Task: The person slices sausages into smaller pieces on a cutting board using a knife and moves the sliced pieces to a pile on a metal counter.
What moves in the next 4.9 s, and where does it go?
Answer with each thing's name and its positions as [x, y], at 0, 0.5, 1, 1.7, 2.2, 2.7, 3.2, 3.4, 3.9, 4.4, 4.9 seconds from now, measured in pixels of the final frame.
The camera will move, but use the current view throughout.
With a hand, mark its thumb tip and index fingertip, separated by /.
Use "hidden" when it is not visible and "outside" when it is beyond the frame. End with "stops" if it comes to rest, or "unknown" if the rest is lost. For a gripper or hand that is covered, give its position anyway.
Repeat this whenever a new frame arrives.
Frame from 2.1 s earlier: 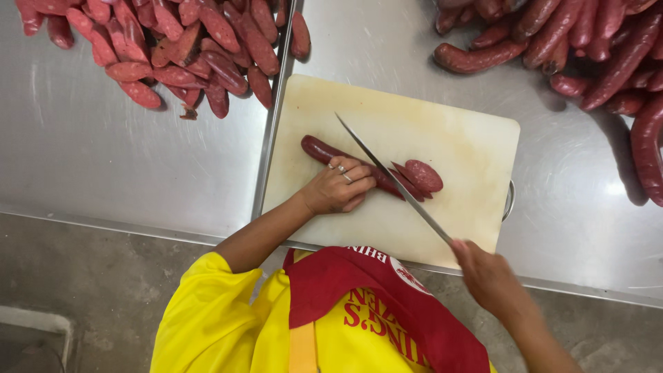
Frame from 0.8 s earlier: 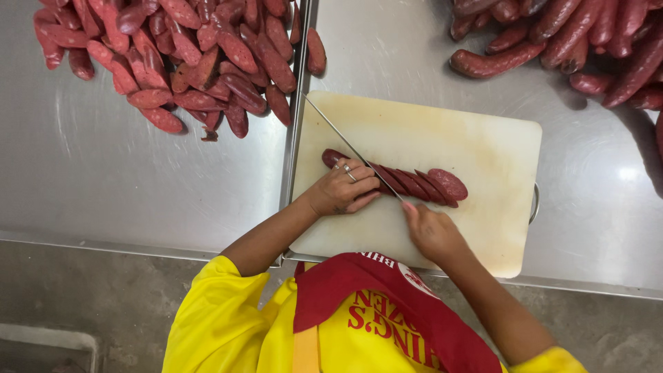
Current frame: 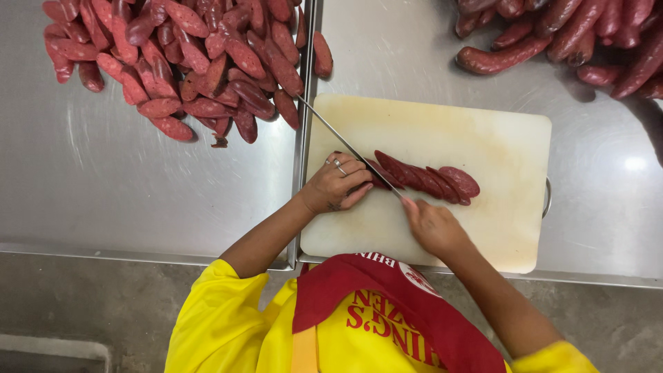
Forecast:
long kitchen knife: [371, 168] [435, 239] [351, 154] [338, 150] [473, 226] [427, 233] [289, 78] [342, 96] [480, 167] [552, 195] [531, 178]
dark red sausage: [406, 176] [409, 175] [401, 172] [392, 166] [394, 168] [391, 159] outside hidden hidden hidden hidden
dark red sausage: hidden hidden hidden hidden hidden hidden hidden hidden outside outside [439, 177]
left hand: [365, 185]/[368, 179] [355, 180]/[358, 171] [346, 176]/[347, 166] [336, 169]/[337, 160] [353, 137]/[354, 127] [417, 173]/[384, 135] outside outside outside outside [426, 188]/[420, 164]
right hand: [408, 208]/[413, 206] [478, 282]/[485, 290] [385, 187]/[392, 199] [371, 179]/[380, 200] [492, 256]/[476, 293] [452, 243]/[444, 278] [320, 99]/[323, 138] [371, 126]/[365, 159] [488, 220]/[456, 236] [557, 244]/[515, 253] [538, 245]/[504, 254]

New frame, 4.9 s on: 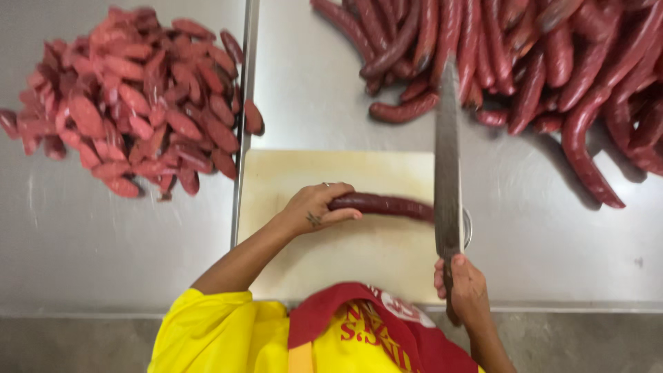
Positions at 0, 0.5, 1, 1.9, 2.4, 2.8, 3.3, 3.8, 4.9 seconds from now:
long kitchen knife: [448, 197] [416, 251] [451, 285] [400, 274] [395, 268] [333, 221] [399, 276] [377, 259] [304, 208]
dark red sausage: [365, 203] [317, 213] [300, 218] [296, 221] [303, 220] [302, 222] [309, 225] [314, 227] [322, 219]
left hand: [354, 214]/[348, 194] [335, 231]/[339, 210] [356, 243]/[348, 237] [345, 247]/[339, 241] [339, 245]/[335, 237] [337, 246]/[335, 240] [333, 245]/[331, 237] [320, 240]/[317, 234] [310, 235]/[309, 227]
right hand: [462, 255]/[440, 268] [450, 282]/[450, 305] [502, 322]/[516, 321] [442, 310]/[449, 315] [441, 309]/[438, 299] [375, 258]/[383, 260] [440, 310]/[447, 318] [421, 298]/[420, 292] [339, 235]/[349, 247]

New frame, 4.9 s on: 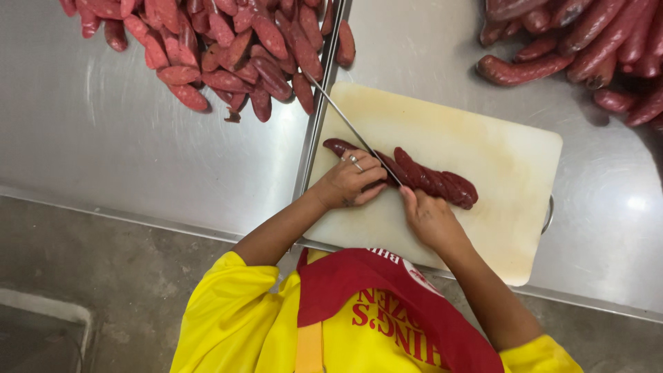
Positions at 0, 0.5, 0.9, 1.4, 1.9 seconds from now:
long kitchen knife: [375, 154] [421, 220] [381, 168] [374, 172] [407, 215]
left hand: [381, 185]/[383, 175] [372, 181]/[372, 171] [362, 175]/[364, 164] [358, 172]/[359, 165] [350, 163]/[346, 150]
right hand: [409, 191]/[412, 205] [455, 259]/[459, 271] [414, 207]/[416, 220] [406, 215]/[409, 211] [438, 255]/[442, 260]

